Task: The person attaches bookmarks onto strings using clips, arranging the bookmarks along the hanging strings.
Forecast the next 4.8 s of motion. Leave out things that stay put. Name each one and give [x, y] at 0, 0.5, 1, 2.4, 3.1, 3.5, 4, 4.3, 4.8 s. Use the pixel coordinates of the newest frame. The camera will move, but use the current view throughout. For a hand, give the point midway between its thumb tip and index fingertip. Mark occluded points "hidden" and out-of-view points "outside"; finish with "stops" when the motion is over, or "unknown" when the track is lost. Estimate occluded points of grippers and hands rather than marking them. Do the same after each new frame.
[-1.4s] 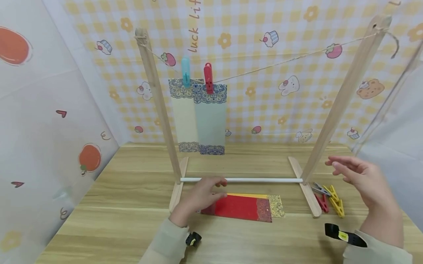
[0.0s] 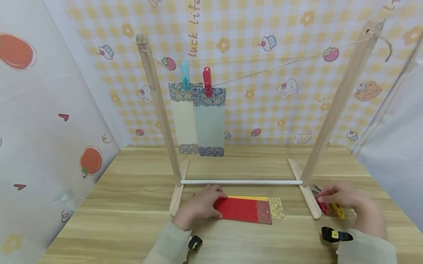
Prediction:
red bookmark: [238, 210] [238, 209] [236, 207] [235, 204] [235, 195] [235, 193] [238, 185] [238, 181] [239, 172]
red clip: [323, 205] [323, 209] [323, 207] [321, 181] [324, 174] [327, 171] [318, 167] [305, 167] [281, 157]
left hand: [223, 209] [223, 210] [222, 208] [221, 200] [219, 197] [219, 195] [219, 190] [218, 186] [218, 181]
right hand: [317, 199] [315, 203] [318, 202] [319, 177] [323, 170] [325, 167] [316, 165] [303, 165] [280, 157]

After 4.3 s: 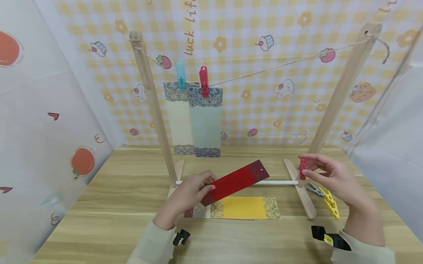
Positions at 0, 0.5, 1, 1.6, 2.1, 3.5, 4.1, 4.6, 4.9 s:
red bookmark: [235, 183] [236, 173] [235, 162] [229, 147] [226, 138] [229, 127] [228, 127] stops
red clip: [303, 169] [279, 160] [276, 141] [267, 121] [257, 103] [232, 69] [233, 71] [232, 79] [233, 83]
left hand: [214, 188] [214, 182] [213, 174] [210, 163] [210, 156] [218, 147] stops
right hand: [299, 166] [277, 158] [275, 139] [265, 118] [253, 101] [229, 66] [231, 65] [230, 74] [230, 79]

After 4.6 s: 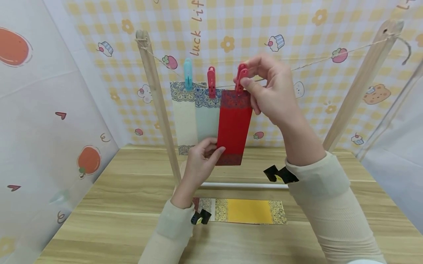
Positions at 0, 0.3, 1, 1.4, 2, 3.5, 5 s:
left hand: [222, 147] [222, 147] [221, 149] [216, 158] [216, 171] [232, 207] [233, 212]
right hand: [239, 74] [238, 79] [239, 73] [251, 69] [281, 91] [347, 177] [337, 211]

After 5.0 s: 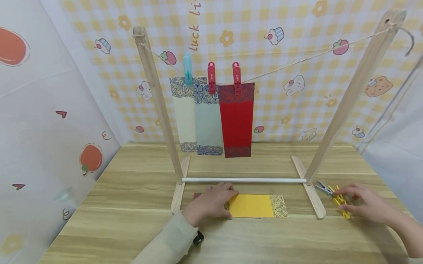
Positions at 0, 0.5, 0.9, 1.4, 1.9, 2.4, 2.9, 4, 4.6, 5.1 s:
yellow bookmark: [251, 206] [251, 204] [251, 203] [251, 203] [251, 203] [251, 205] [252, 205] [251, 193] [254, 184] [255, 169]
yellow clip: [344, 210] [345, 211] [345, 208] [346, 207] [346, 203] [344, 198] [343, 194] [331, 182] [314, 174] [307, 163]
left hand: [235, 207] [235, 205] [236, 203] [235, 201] [235, 198] [237, 201] [237, 202] [234, 194] [235, 187] [233, 178]
right hand: [337, 204] [337, 208] [339, 210] [340, 208] [342, 205] [343, 199] [340, 194] [327, 182] [312, 174] [306, 164]

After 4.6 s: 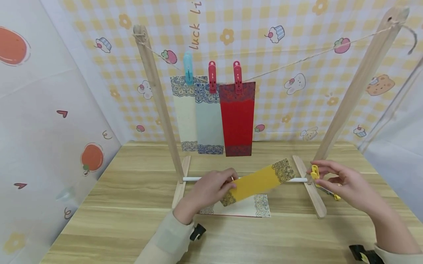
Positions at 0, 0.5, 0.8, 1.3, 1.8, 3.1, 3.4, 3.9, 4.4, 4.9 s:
yellow bookmark: [255, 183] [256, 169] [257, 161] [257, 151] [258, 139] [259, 123] stops
yellow clip: [315, 173] [308, 162] [306, 150] [297, 135] [293, 120] [278, 76] [275, 72] [278, 60] [276, 69] [276, 77]
left hand: [236, 187] [234, 177] [235, 174] [235, 166] [237, 159] [241, 146] [244, 145] [243, 145] [244, 145] [246, 144]
right hand: [313, 174] [307, 163] [303, 151] [295, 133] [293, 114] [278, 67] [275, 63] [279, 53] [275, 60] [272, 69]

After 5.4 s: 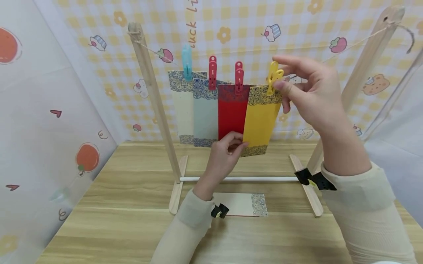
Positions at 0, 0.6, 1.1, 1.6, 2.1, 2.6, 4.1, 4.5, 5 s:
left hand: [246, 144] [239, 156] [236, 173] [232, 183] [229, 190] [226, 198] [223, 208] stops
right hand: [272, 70] [293, 75] [322, 104] [346, 133] [353, 144] [334, 159] [319, 186] stops

